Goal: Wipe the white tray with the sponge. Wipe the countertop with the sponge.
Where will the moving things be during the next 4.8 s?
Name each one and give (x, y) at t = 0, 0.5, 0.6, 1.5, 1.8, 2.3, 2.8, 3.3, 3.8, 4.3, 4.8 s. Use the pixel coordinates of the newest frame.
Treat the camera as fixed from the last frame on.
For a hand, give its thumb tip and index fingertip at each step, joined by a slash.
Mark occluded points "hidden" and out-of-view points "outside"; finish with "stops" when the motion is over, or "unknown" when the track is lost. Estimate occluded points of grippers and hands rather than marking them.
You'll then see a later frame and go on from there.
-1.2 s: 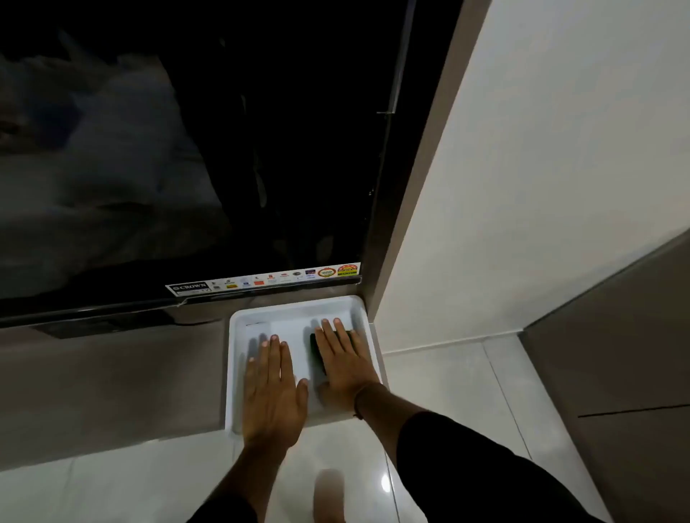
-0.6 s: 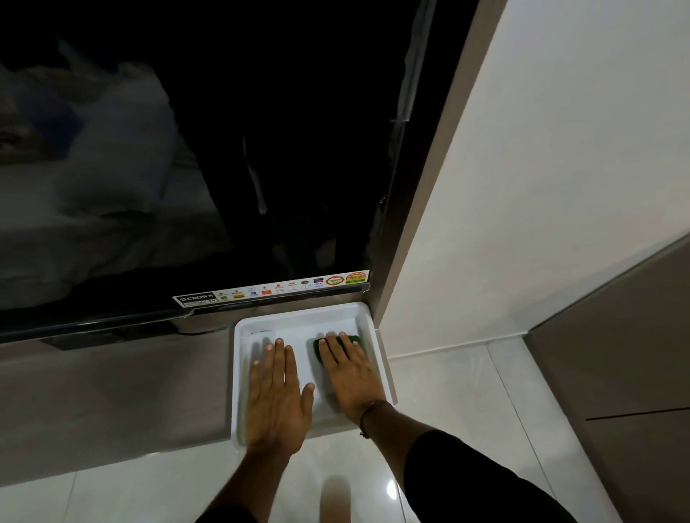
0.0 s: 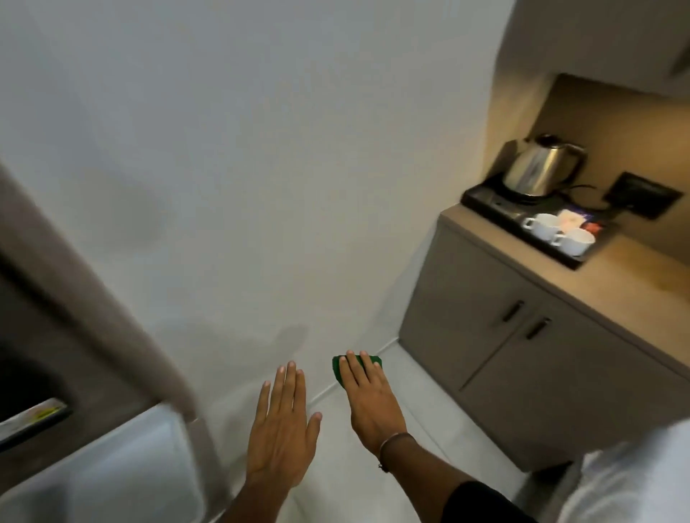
green sponge: (354, 368) (598, 333) (646, 329) (685, 316) outside outside outside (669, 286) (679, 284) (675, 265) (637, 255)
left hand: (318, 410)/(297, 369) (560, 337)/(542, 303) (586, 329)/(572, 296) (634, 299)/(629, 278) stops
right hand: (364, 396)/(347, 354) (619, 360)/(610, 314) (648, 353)/(648, 310) (671, 312)/outside outside outside outside (671, 294)/(670, 277) (677, 288)/(674, 271) (667, 267)/(670, 254) (633, 258)/(634, 244)

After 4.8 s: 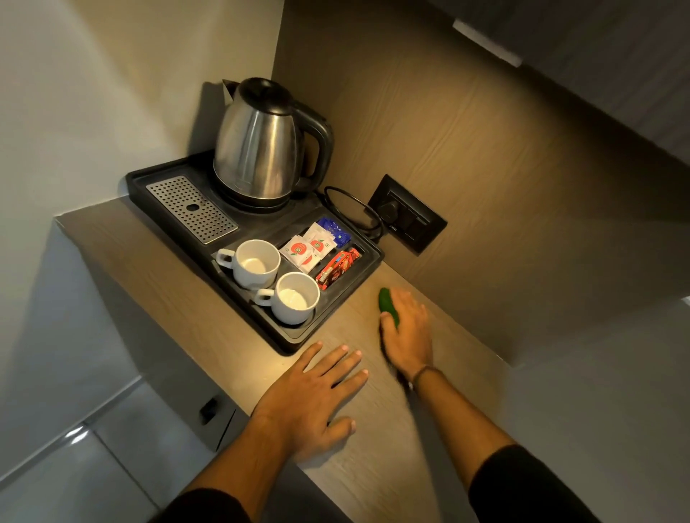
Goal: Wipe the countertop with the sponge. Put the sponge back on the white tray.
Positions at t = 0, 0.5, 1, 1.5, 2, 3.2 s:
green sponge: (391, 306) (372, 312) (402, 405) (404, 442) (379, 463) hidden
left hand: (358, 416)/(369, 366) (357, 416)/(367, 367) (357, 417)/(368, 367) (354, 417)/(365, 368) (297, 465)/(301, 389) unknown
right hand: (385, 313)/(391, 288) (373, 328)/(373, 299) (404, 418)/(402, 378) (387, 457)/(408, 409) (363, 483)/(387, 432) unknown

